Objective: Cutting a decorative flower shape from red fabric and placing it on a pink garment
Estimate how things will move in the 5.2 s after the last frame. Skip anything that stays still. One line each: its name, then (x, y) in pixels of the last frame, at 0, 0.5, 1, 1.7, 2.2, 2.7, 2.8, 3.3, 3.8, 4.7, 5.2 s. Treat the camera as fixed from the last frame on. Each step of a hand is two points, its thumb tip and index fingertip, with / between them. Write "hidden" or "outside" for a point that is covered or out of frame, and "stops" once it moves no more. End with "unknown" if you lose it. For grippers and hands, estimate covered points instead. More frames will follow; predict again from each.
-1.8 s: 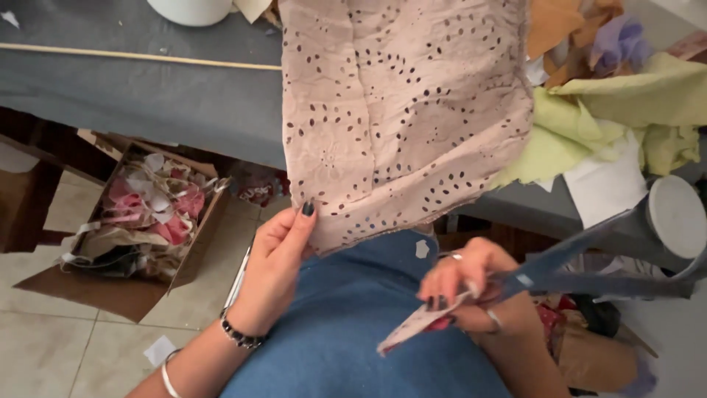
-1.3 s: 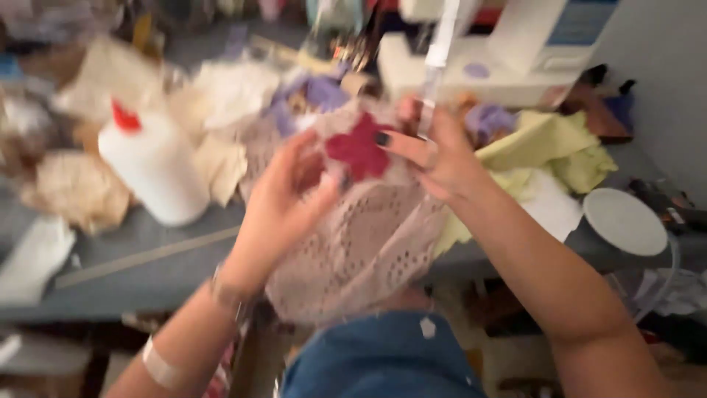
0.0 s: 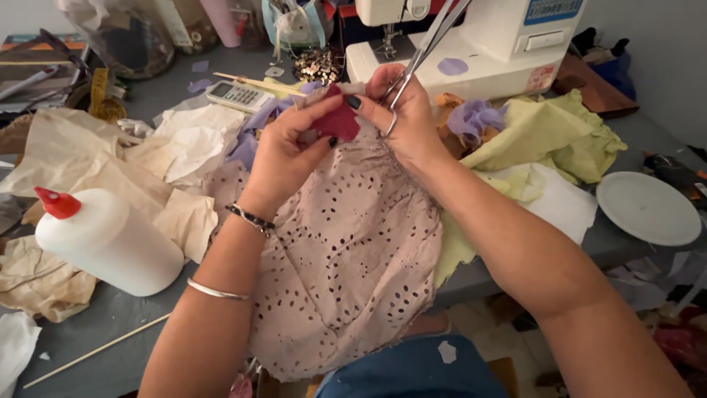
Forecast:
metal scissors: (420, 55) (391, 52) (387, 55) (413, 51) (400, 64) (409, 62) (408, 66) (408, 69) (406, 71) (391, 69) (398, 66)
red fabric flower with pink fabric backing: (336, 117) (314, 98) (314, 103) (328, 121) (322, 132) (318, 127) (320, 127) (330, 135) (318, 129) (314, 127) (315, 118)
left hand: (328, 141)/(337, 97) (317, 124)/(302, 68) (310, 120)/(307, 76) (317, 117)/(313, 89) (306, 117)/(296, 81) (306, 111)/(288, 86) (312, 114)/(294, 84) (329, 138)/(320, 105) (315, 129)/(313, 110) (291, 104)/(313, 102) (282, 101)/(303, 87)
right hand: (355, 100)/(372, 84) (338, 128)/(356, 104) (335, 132)/(351, 108) (340, 116)/(362, 93) (335, 129)/(357, 106) (338, 122)/(362, 104) (335, 120)/(360, 101) (335, 117)/(357, 98) (342, 117)/(358, 106) (342, 119)/(355, 105) (345, 115)/(361, 102)

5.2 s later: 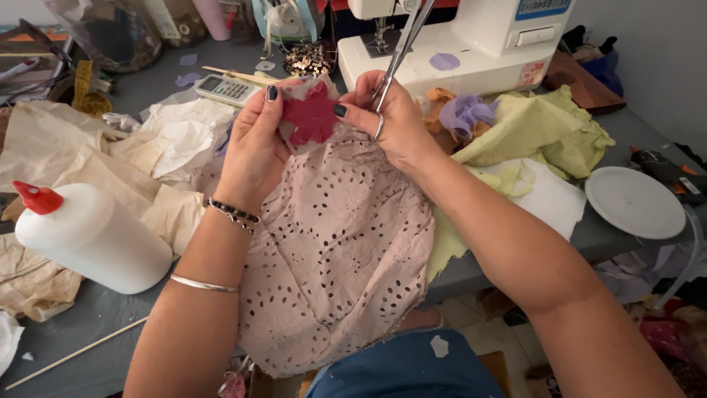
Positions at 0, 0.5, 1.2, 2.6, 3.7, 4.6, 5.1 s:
metal scissors: (395, 61) (392, 64) (402, 67) (421, 60) (319, 124) (305, 119) (318, 120)
red fabric flower with pink fabric backing: (310, 114) (307, 121) (318, 130) (331, 104) (252, 45) (226, 44) (253, 52)
left hand: (277, 97)/(299, 82) (306, 113)/(300, 89) (315, 114)/(318, 100) (325, 130)/(334, 120) (281, 89)/(246, 44) (268, 82)/(223, 35) (287, 93)/(250, 49)
right hand: (341, 111)/(358, 98) (337, 116)/(354, 102) (333, 115)/(351, 101) (354, 97)/(375, 85) (307, 184)/(318, 163) (295, 174)/(314, 164) (304, 176)/(321, 157)

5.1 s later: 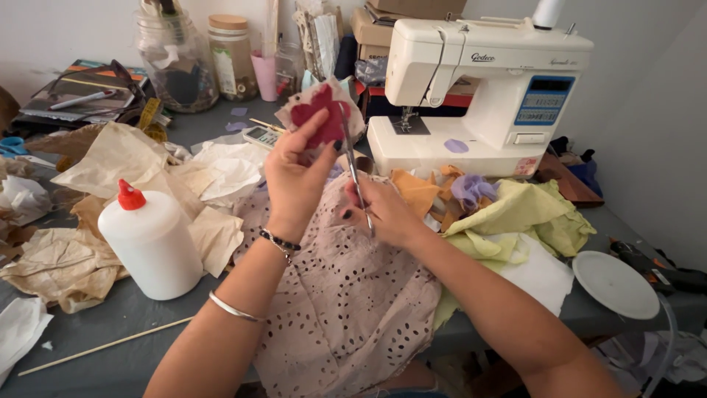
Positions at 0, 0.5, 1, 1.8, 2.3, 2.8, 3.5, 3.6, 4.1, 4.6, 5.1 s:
red fabric flower with pink fabric backing: (320, 116) (301, 109) (320, 118) (302, 113) (316, 118) (305, 113) (315, 114) (309, 114) (320, 116) (312, 113) (312, 113)
left hand: (337, 148)/(320, 114) (321, 141)/(303, 104) (336, 150)/(318, 113) (327, 132)/(306, 103) (340, 140)/(316, 110) (331, 136)/(307, 106) (340, 140)/(317, 108) (334, 136)/(311, 106) (340, 143)/(319, 111) (334, 138)/(312, 106) (334, 139)/(313, 107)

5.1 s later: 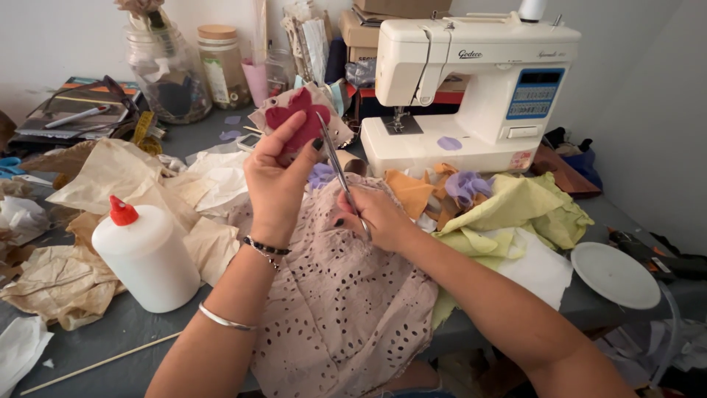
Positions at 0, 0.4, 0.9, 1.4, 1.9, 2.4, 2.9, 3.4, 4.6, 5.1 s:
metal scissors: (340, 176) (344, 172) (341, 173) (342, 173) (349, 168) (379, 153) (434, 139) (399, 143) (351, 183) (347, 182)
red fabric flower with pink fabric backing: (297, 119) (311, 124) (305, 121) (309, 123) (319, 122) (322, 113) (365, 150) (351, 188) (280, 145) (305, 153)
left hand: (321, 143)/(298, 113) (334, 151)/(314, 118) (325, 151)/(308, 117) (328, 153)/(314, 119) (336, 151)/(324, 117) (331, 148)/(328, 108) (357, 177)/(367, 151) (369, 186)/(353, 159) (278, 129)/(277, 135) (306, 133)/(302, 134)
right hand: (331, 218)/(348, 214) (332, 223)/(347, 216) (331, 220)/(347, 215) (334, 218)/(350, 214) (339, 213)/(352, 210) (377, 168)/(345, 186) (376, 157)/(395, 146) (358, 192)/(371, 167) (365, 229)/(370, 230) (356, 233)/(356, 229)

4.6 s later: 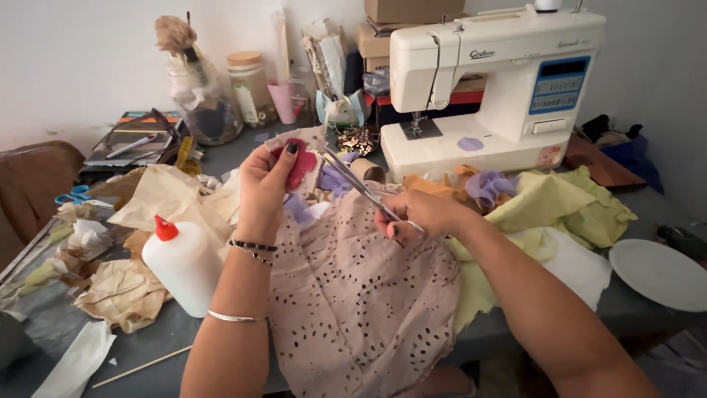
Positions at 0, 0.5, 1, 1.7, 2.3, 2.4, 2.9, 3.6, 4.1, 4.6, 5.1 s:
metal scissors: (365, 191) (361, 191) (366, 188) (367, 180) (361, 171) (360, 171) (351, 164) (351, 163) (356, 164) (362, 176) (360, 181)
red fabric flower with pink fabric backing: (297, 160) (318, 166) (323, 174) (347, 186) (350, 188) (348, 188) (342, 186) (340, 184) (340, 180) (340, 186) (335, 187)
left hand: (294, 145)/(294, 151) (318, 148)/(315, 149) (326, 153)/(325, 154) (348, 168)/(347, 161) (340, 169)/(343, 169) (343, 170)/(346, 169) (335, 168)/(340, 169) (330, 164)/(337, 167) (327, 158)/(333, 161) (335, 162)/(337, 160) (333, 162)/(336, 160)
right hand: (379, 236)/(386, 236) (370, 240)/(372, 236) (381, 235)/(375, 232) (374, 230)/(370, 233) (355, 224)/(355, 242) (353, 225)/(359, 245) (344, 224)/(372, 243) (345, 226)/(368, 240) (355, 227)/(374, 228) stops

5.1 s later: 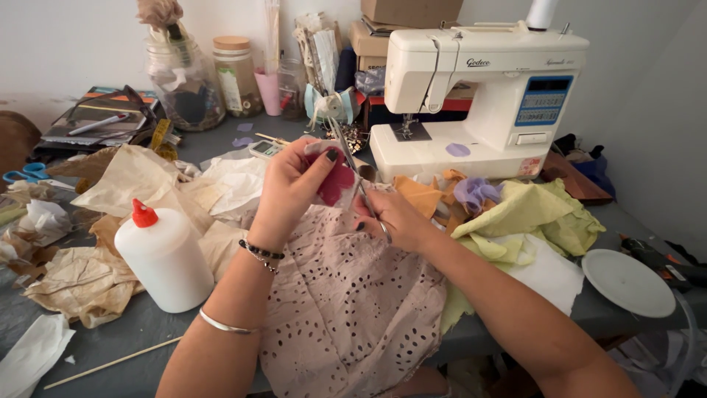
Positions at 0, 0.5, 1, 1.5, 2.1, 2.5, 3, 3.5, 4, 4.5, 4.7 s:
metal scissors: (356, 175) (346, 180) (346, 187) (344, 189) (345, 190) (344, 190) (400, 155) (392, 166) (437, 142) (437, 153) (428, 158)
red fabric flower with pink fabric backing: (334, 178) (314, 181) (313, 195) (308, 195) (313, 201) (310, 197) (335, 209) (352, 213) (364, 161) (365, 155) (354, 158)
left hand: (334, 153)/(336, 151) (324, 162)/(327, 163) (327, 182)/(332, 180) (323, 182)/(328, 182) (333, 191)/(331, 196) (324, 182)/(320, 189) (347, 195)/(349, 187) (358, 214)/(356, 183) (371, 187)/(345, 149) (381, 190)/(376, 158) (364, 182)/(355, 155)
right hand: (350, 223)/(367, 218) (346, 232)/(365, 226) (348, 242)/(366, 229) (351, 236)/(369, 225) (352, 240)/(372, 226) (352, 238)/(372, 227) (384, 214)/(382, 193) (367, 209)/(376, 193) (385, 168)/(400, 164) (385, 165)/(401, 164) (371, 175)/(388, 171)

